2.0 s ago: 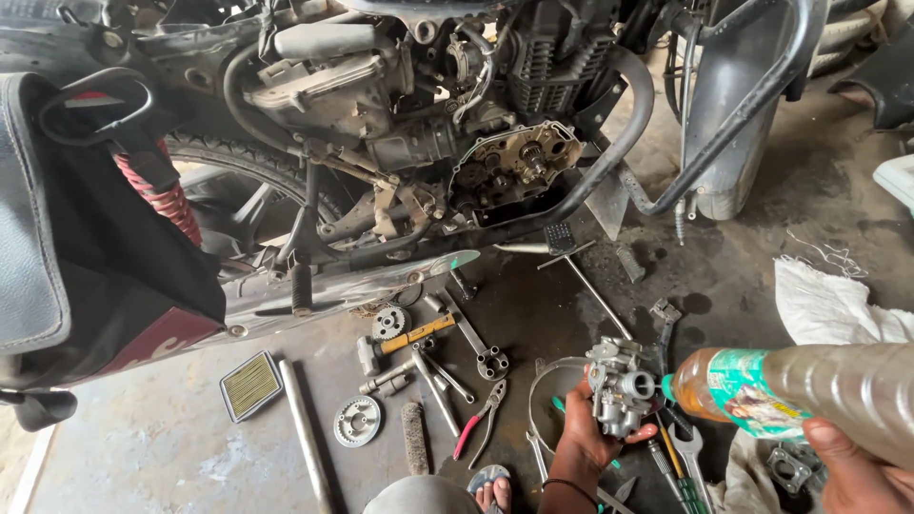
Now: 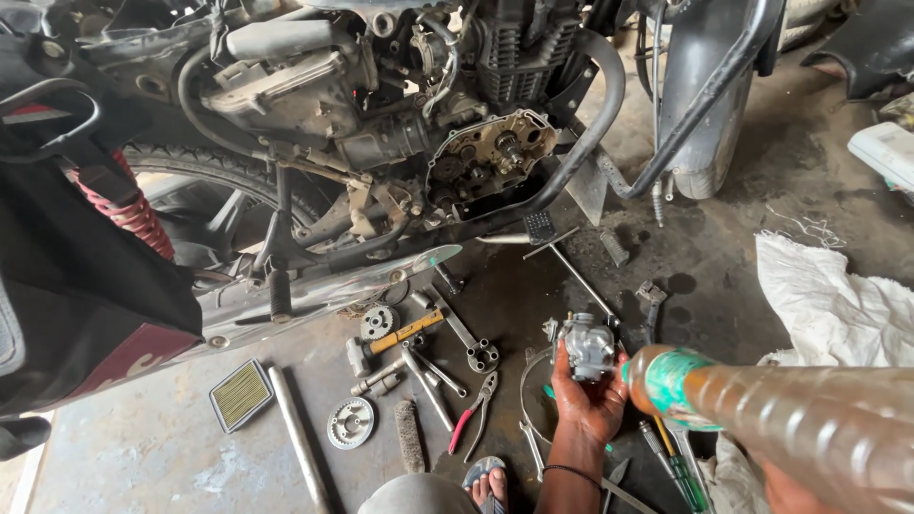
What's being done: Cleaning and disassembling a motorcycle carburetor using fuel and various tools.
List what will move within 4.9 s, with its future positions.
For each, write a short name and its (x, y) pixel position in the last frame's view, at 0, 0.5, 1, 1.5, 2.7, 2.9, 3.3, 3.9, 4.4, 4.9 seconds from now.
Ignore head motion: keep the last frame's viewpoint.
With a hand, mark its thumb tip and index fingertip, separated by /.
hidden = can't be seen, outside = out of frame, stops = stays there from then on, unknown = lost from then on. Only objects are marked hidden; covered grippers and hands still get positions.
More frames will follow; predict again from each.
metal carburetor body: (588, 347) (600, 375) (636, 400) (591, 355) (548, 362) (555, 374) (545, 367) (554, 329) (638, 373) (625, 356)
plastic fuel bottle with green cap: hidden hidden (805, 386) (791, 380) (685, 336) (688, 339) (695, 349) stops
screwdriver with green handle and yellow shaft: (674, 455) (674, 455) (674, 455) (674, 455) (674, 455) (674, 455) (662, 456) (637, 370) (670, 376) (688, 384)
left hand: (558, 341)/(602, 341) (574, 374)/(599, 348) (625, 420)/(634, 361) (577, 354)/(565, 352) (560, 366)/(543, 339) (564, 374)/(548, 352) (552, 374)/(545, 342) (525, 333)/(567, 323) (588, 363)/(646, 364) (580, 354)/(631, 337)

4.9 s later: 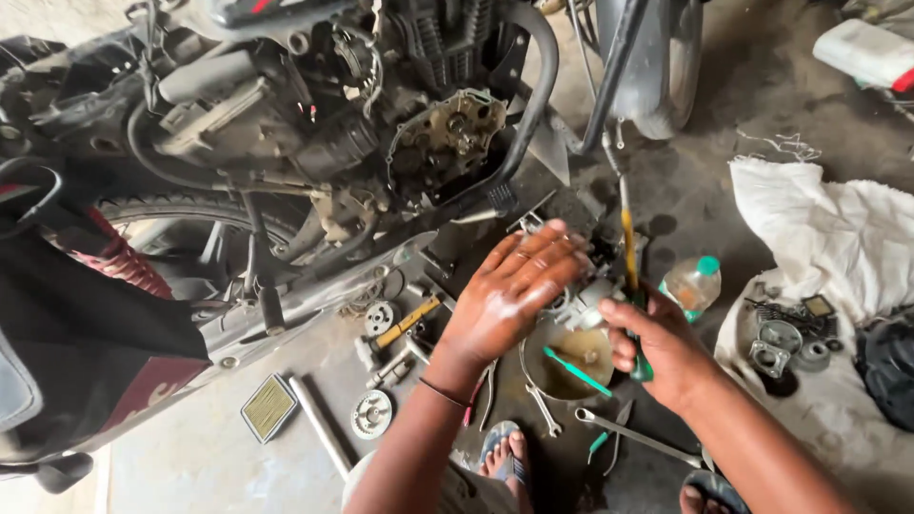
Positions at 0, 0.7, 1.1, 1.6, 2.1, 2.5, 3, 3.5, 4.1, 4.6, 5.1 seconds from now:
metal carburetor body: (588, 286) (551, 238) (537, 219) (517, 229) (513, 228) (516, 233) (507, 231) (516, 236) (522, 249) (533, 245) (541, 246)
screwdriver with green handle and yellow shaft: (633, 290) (665, 310) (642, 355) (617, 369) (605, 373) (606, 371) (612, 375) (607, 357) (622, 332) (625, 318) (582, 322)
round metal carburetor cap: (594, 300) (572, 266) (550, 251) (535, 258) (530, 258) (532, 261) (533, 262) (541, 270) (548, 273) (556, 269) (564, 270)
left hand: (542, 289)/(581, 261) (539, 225)/(546, 221) (511, 211)/(530, 205) (496, 230)/(515, 212) (490, 232)/(511, 216) (491, 234)/(513, 218) (495, 240)/(489, 230) (498, 241)/(496, 232) (501, 246)/(513, 231) (512, 245)/(534, 238) (520, 245)/(546, 240)
right hand: (607, 308)/(617, 306) (656, 324)/(660, 309) (654, 385)/(655, 339) (639, 396)/(634, 353) (621, 393)/(625, 349) (623, 390)/(622, 347) (639, 385)/(641, 332) (698, 369)/(716, 338) (714, 356)/(748, 340) (707, 359)/(748, 317) (686, 345)/(722, 323)

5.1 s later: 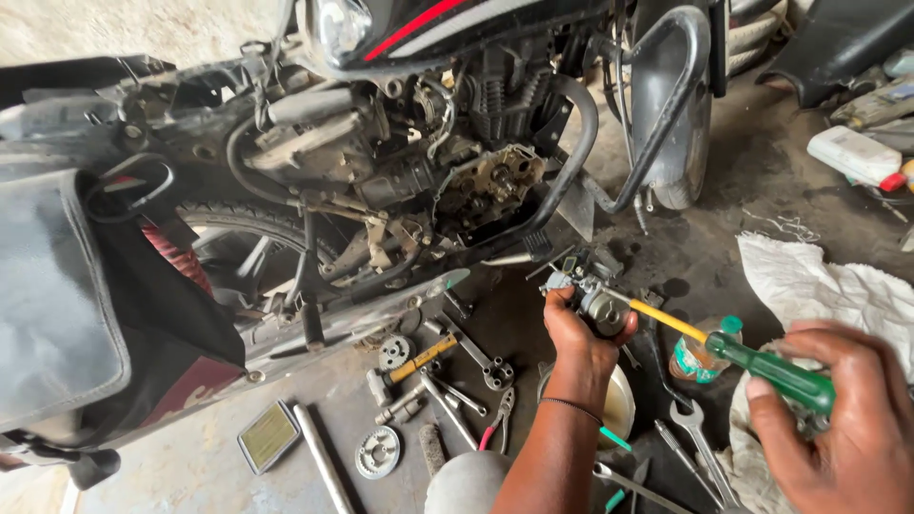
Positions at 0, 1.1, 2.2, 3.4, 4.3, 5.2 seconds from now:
screwdriver with green handle and yellow shaft: (710, 341) (721, 331) (661, 323) (762, 353) (750, 344) (738, 359)
left hand: (568, 287)/(590, 285) (575, 292)/(585, 297) (590, 304)/(571, 305) (560, 284)/(601, 274) (564, 285)/(611, 274) (563, 284)/(601, 277)
right hand: (763, 380)/(797, 361) (774, 367)/(802, 328) (630, 318)/(634, 322) (841, 370)/(845, 368) (824, 349)/(814, 354) (807, 378)/(819, 343)

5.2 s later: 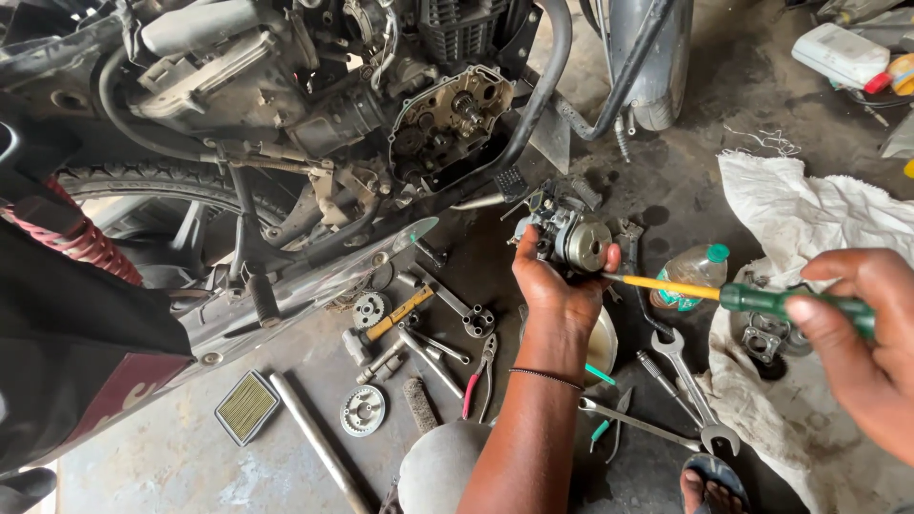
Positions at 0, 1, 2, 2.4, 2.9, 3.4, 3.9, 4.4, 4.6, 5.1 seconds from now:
metal carburetor body: (566, 228) (567, 236) (569, 247) (559, 266) (530, 318) (519, 305) (545, 305) (575, 306) stops
screwdriver with green handle and yellow shaft: (721, 296) (721, 303) (722, 307) (732, 314) (700, 337) (710, 345) (703, 357) (622, 339) (613, 340) (611, 323)
round metal carburetor cap: (588, 244) (592, 250) (595, 261) (594, 294) (586, 359) stops
carburetor slide with black diaphragm: hidden hidden hidden hidden hidden hidden (563, 312) (603, 314) (597, 322) (586, 315)
thin coil spring: hidden hidden hidden (581, 284) (572, 312) (565, 333) stops
left hand: (529, 228)/(571, 215) (533, 230)/(573, 221) (536, 239)/(573, 230) (538, 259)/(538, 269) (534, 312)/(512, 325) (524, 304)/(500, 309) (529, 303)/(551, 302) (560, 305)/(578, 307) (556, 313)/(575, 314) (547, 306)/(568, 307)
right hand: (798, 311)/(813, 271) (764, 336)/(803, 274) (781, 322)/(802, 298) (784, 303)/(813, 277) (731, 327)/(743, 306) (733, 333)/(747, 314) (691, 302)/(697, 305) (599, 342)/(604, 337) (595, 339)/(602, 339) (592, 320)/(601, 323)

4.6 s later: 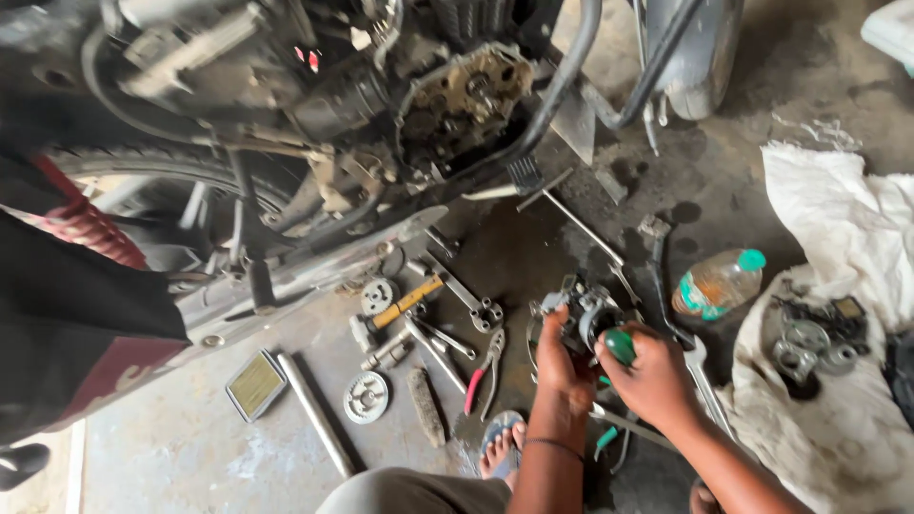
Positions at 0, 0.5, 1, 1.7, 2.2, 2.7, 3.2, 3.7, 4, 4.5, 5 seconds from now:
metal carburetor body: (583, 314) (578, 309) (535, 324) (533, 311) (640, 322) (642, 306) (609, 318) (629, 319) (625, 321) (593, 316) (591, 315)
screwdriver with green handle and yellow shaft: (620, 347) (618, 329) (651, 344) (674, 330) (739, 361) (702, 361) (852, 326) (741, 322) (743, 319) (715, 307) (723, 309)
carburetor slide with black diaphragm: (603, 327) (592, 318) (604, 327) (559, 303) hidden hidden hidden hidden hidden hidden hidden
left hand: (561, 311)/(583, 312) (552, 302)/(576, 304) (510, 317)/(538, 318) (513, 308)/(521, 306) (631, 294)/(654, 275) (604, 310)/(598, 289) (582, 309)/(599, 303) (612, 308)/(629, 301) (605, 306)/(627, 300) (582, 305)/(569, 306) (579, 306)/(564, 310)
right hand: (599, 344)/(608, 344) (598, 325)/(607, 328) (621, 327)/(622, 331) (648, 305)/(649, 300) (676, 343)/(672, 290) (646, 329)/(682, 299) (876, 326)/(869, 337) (764, 315)/(790, 313) (762, 319)/(790, 318) (786, 320)/(806, 286) (779, 315)/(807, 274)

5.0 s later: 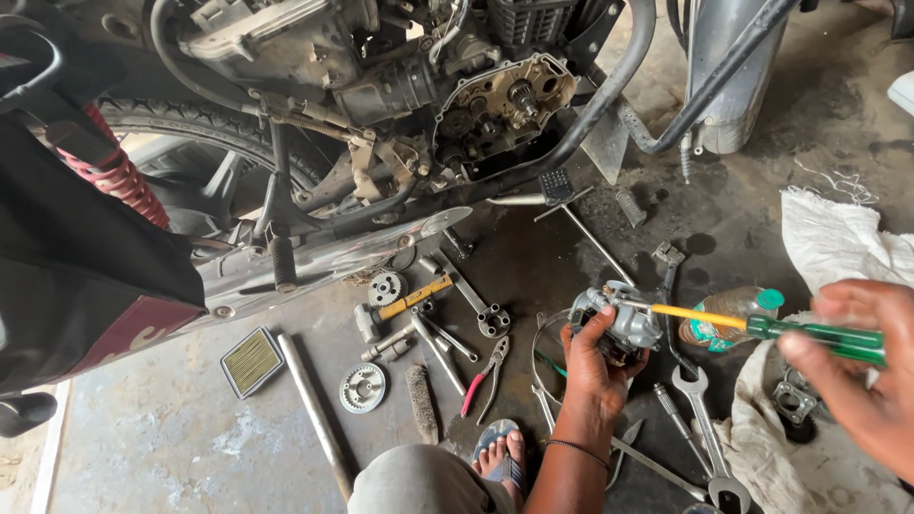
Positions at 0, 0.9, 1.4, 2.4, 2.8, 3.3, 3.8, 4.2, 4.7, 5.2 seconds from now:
metal carburetor body: (617, 320) (620, 328) (621, 328) (623, 330) (616, 332) (610, 332) (606, 328) (605, 329) (529, 322) (609, 304)
screwdriver with green handle and yellow shaft: (748, 326) (722, 319) (722, 323) (726, 308) (708, 300) (706, 282) (642, 309) (653, 310) (679, 303) (724, 302)
left hand: (608, 310)/(589, 313) (602, 315)/(618, 315) (607, 313)/(621, 317) (609, 316)/(618, 317) (597, 319)/(614, 319) (597, 319)/(586, 324) (612, 326)/(581, 318) (610, 327)/(576, 317) (515, 314)/(524, 314) (589, 297)/(606, 292)
right hand: (803, 335)/(832, 300) (740, 323)/(765, 292) (750, 344)/(769, 297) (707, 320)/(729, 294) (673, 305)/(688, 271) (694, 282)/(705, 261) (630, 319)/(642, 316) (631, 326)/(638, 323) (655, 291)/(656, 286) (715, 308)/(743, 276)

